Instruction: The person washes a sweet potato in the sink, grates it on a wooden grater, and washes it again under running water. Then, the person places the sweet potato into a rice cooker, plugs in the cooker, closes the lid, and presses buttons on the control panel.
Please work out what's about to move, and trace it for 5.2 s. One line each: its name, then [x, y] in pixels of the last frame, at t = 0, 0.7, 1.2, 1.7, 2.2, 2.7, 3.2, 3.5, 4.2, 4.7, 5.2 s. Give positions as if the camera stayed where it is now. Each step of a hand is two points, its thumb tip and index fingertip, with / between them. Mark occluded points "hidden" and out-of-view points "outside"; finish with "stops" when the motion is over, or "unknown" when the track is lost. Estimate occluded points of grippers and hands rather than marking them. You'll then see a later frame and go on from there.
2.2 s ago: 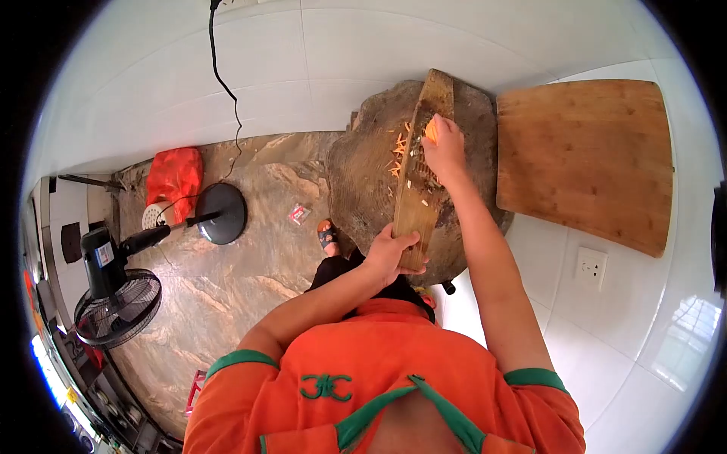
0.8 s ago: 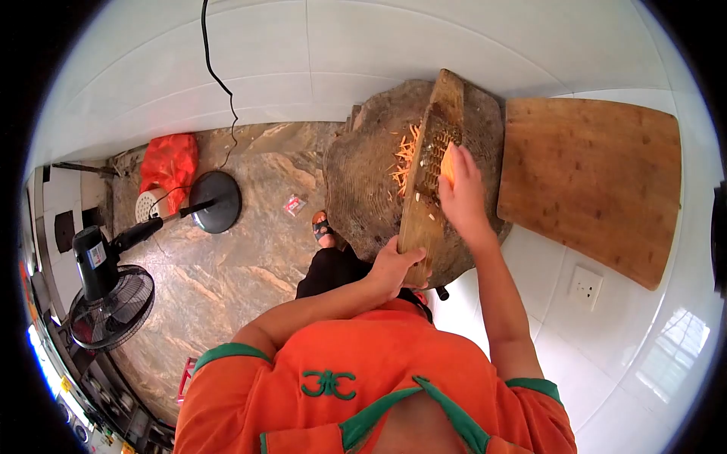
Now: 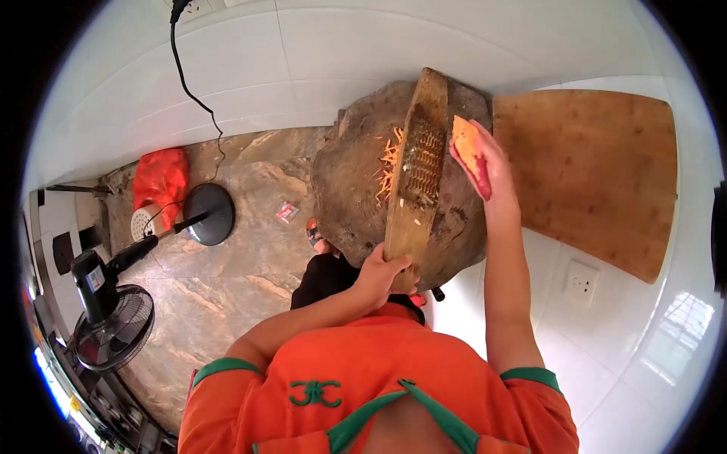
orange sweet potato: [470, 154] [455, 125] [450, 165] [430, 164] [474, 120] [435, 176] [471, 129] [490, 152] [437, 119] [464, 148] [426, 140]
right hand: [477, 135]/[467, 124] [462, 104]/[455, 98] [451, 151]/[453, 136] [424, 168]/[433, 139] [484, 100]/[465, 95] [432, 175]/[447, 149] [480, 112]/[472, 109] [504, 137]/[481, 125] [430, 109]/[448, 98] [472, 131]/[456, 121] [420, 136]/[435, 116]

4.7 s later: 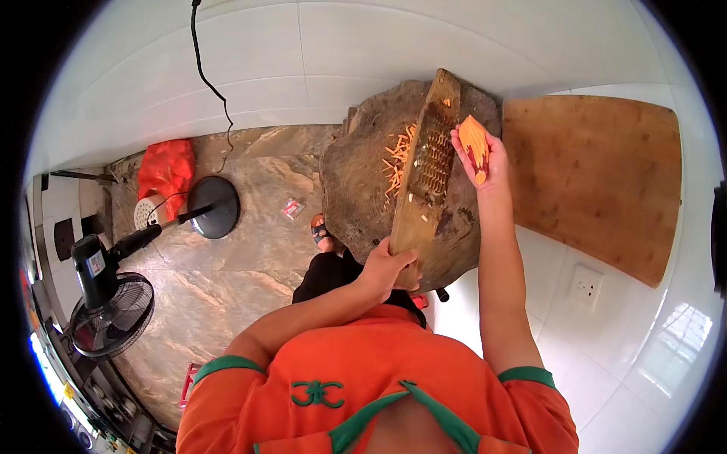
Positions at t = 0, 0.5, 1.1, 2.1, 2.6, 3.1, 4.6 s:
orange sweet potato: [475, 148] [439, 137] [435, 143] [449, 145] [471, 119] [463, 149] [456, 109]
right hand: [483, 131]/[468, 121] [433, 133]/[448, 114] [430, 134]/[446, 112] [442, 134]/[463, 117] [482, 103]/[476, 102] [465, 130]/[475, 120] [470, 86]/[468, 88]

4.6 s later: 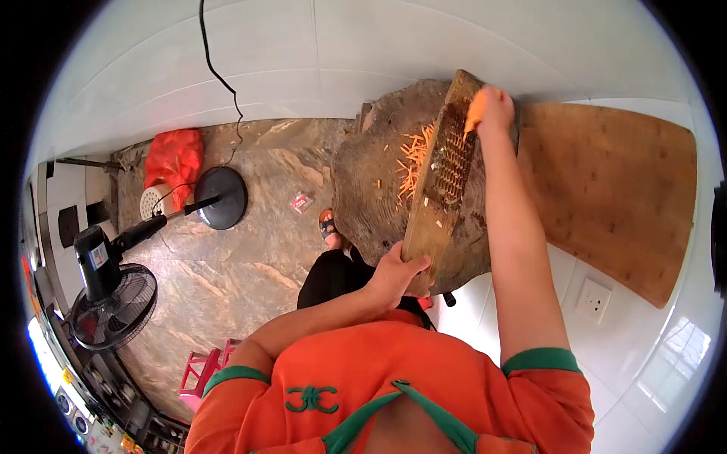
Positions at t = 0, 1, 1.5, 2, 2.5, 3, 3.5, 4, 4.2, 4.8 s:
orange sweet potato: [475, 111] [465, 113] [502, 140] [467, 141] [513, 125] [458, 159] [482, 117] [493, 146] [466, 161] [502, 117]
right hand: [490, 89]/[488, 90] [463, 95]/[480, 86] [512, 116]/[497, 108] [459, 134]/[462, 119] [523, 108]/[510, 99] [456, 140]/[471, 123] [502, 97]/[504, 99] [510, 125]/[497, 117] [473, 137]/[484, 120] [513, 101]/[499, 94]

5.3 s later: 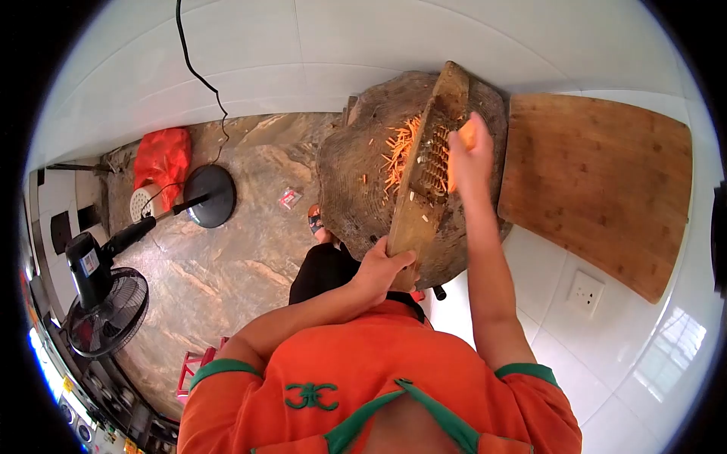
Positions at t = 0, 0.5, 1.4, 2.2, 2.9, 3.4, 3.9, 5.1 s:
long wooden grater: [427, 174] [427, 173] [427, 175] [426, 174] [418, 163] [446, 208] [456, 184] [289, 215]
orange sweet potato: [460, 148] [478, 120] [462, 102] [491, 114] [499, 219] [511, 238] [488, 178] [491, 223]
left hand: [414, 253]/[407, 242] [415, 254]/[406, 243] [412, 253]/[404, 241] [403, 262]/[398, 228] [334, 240]/[361, 208] [402, 281]/[404, 256] [403, 271]/[401, 237] [276, 348]/[263, 317]
right hand: [455, 132]/[473, 115] [496, 103]/[490, 99] [456, 89]/[472, 82] [500, 93]/[514, 95] [521, 204]/[521, 202] [529, 220]/[527, 209] [483, 193]/[495, 150] [516, 206]/[490, 181]

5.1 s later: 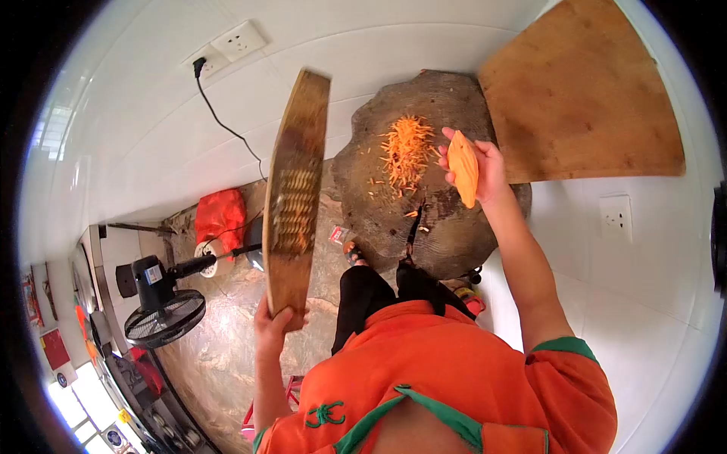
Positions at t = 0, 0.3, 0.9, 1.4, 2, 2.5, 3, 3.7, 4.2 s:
long wooden grater: [294, 201] [264, 259] [273, 209] [379, 167] [394, 154] [397, 151] [397, 150] [394, 155] [379, 138]
orange sweet potato: [463, 168] [402, 164] [342, 150] [430, 138] [410, 139] [439, 99] [443, 119] [412, 104] [459, 116]
left hand: [290, 312]/[282, 288] [259, 320]/[256, 307] [241, 290]/[248, 274] [351, 245]/[359, 224] [397, 217]/[397, 199] [400, 216]/[400, 202] [396, 214]/[397, 200] [398, 214]/[399, 200] [367, 231]/[358, 198]
right hand: [477, 143]/[446, 132] [398, 149]/[388, 135] [345, 133]/[340, 123] [440, 126]/[424, 117] [411, 149]/[421, 122] [438, 89]/[439, 90] [452, 108]/[435, 107] [411, 107]/[419, 93] [472, 107]/[450, 106]

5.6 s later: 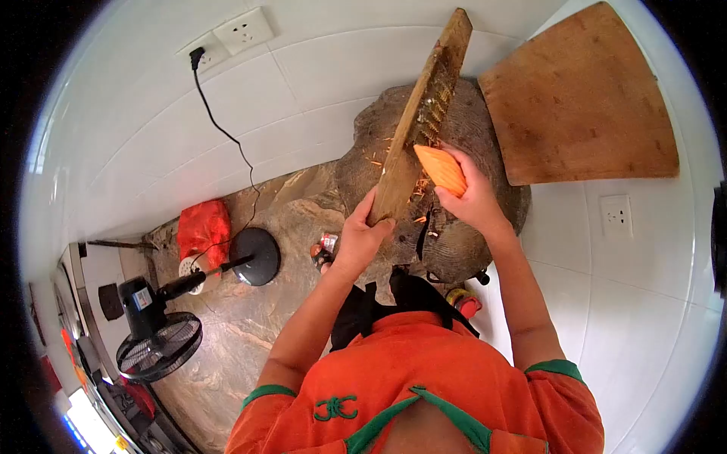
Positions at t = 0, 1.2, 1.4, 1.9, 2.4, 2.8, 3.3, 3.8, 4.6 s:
long wooden grater: [423, 117] [264, 257] [285, 239] [284, 178] [291, 170] [286, 170] [286, 170] hidden hidden
orange sweet potato: [441, 169] [470, 186] [451, 179] [444, 208] [416, 207] [344, 211] [213, 378] [155, 423] [126, 434]
left hand: [394, 222]/[382, 188] [259, 341]/[247, 319] [267, 288]/[268, 273] [284, 184]/[282, 182] [279, 153]/[279, 145] [298, 272]/[298, 266] [276, 418]/[276, 416] [235, 451]/[237, 449] outside
right hand: [441, 190]/[448, 150] [469, 188]/[470, 176] [450, 183]/[450, 171] [439, 212]/[454, 201] [411, 208]/[430, 198] [348, 213]/[349, 201] [212, 383]/[213, 374] [151, 424]/[155, 422] [123, 434]/[126, 434]

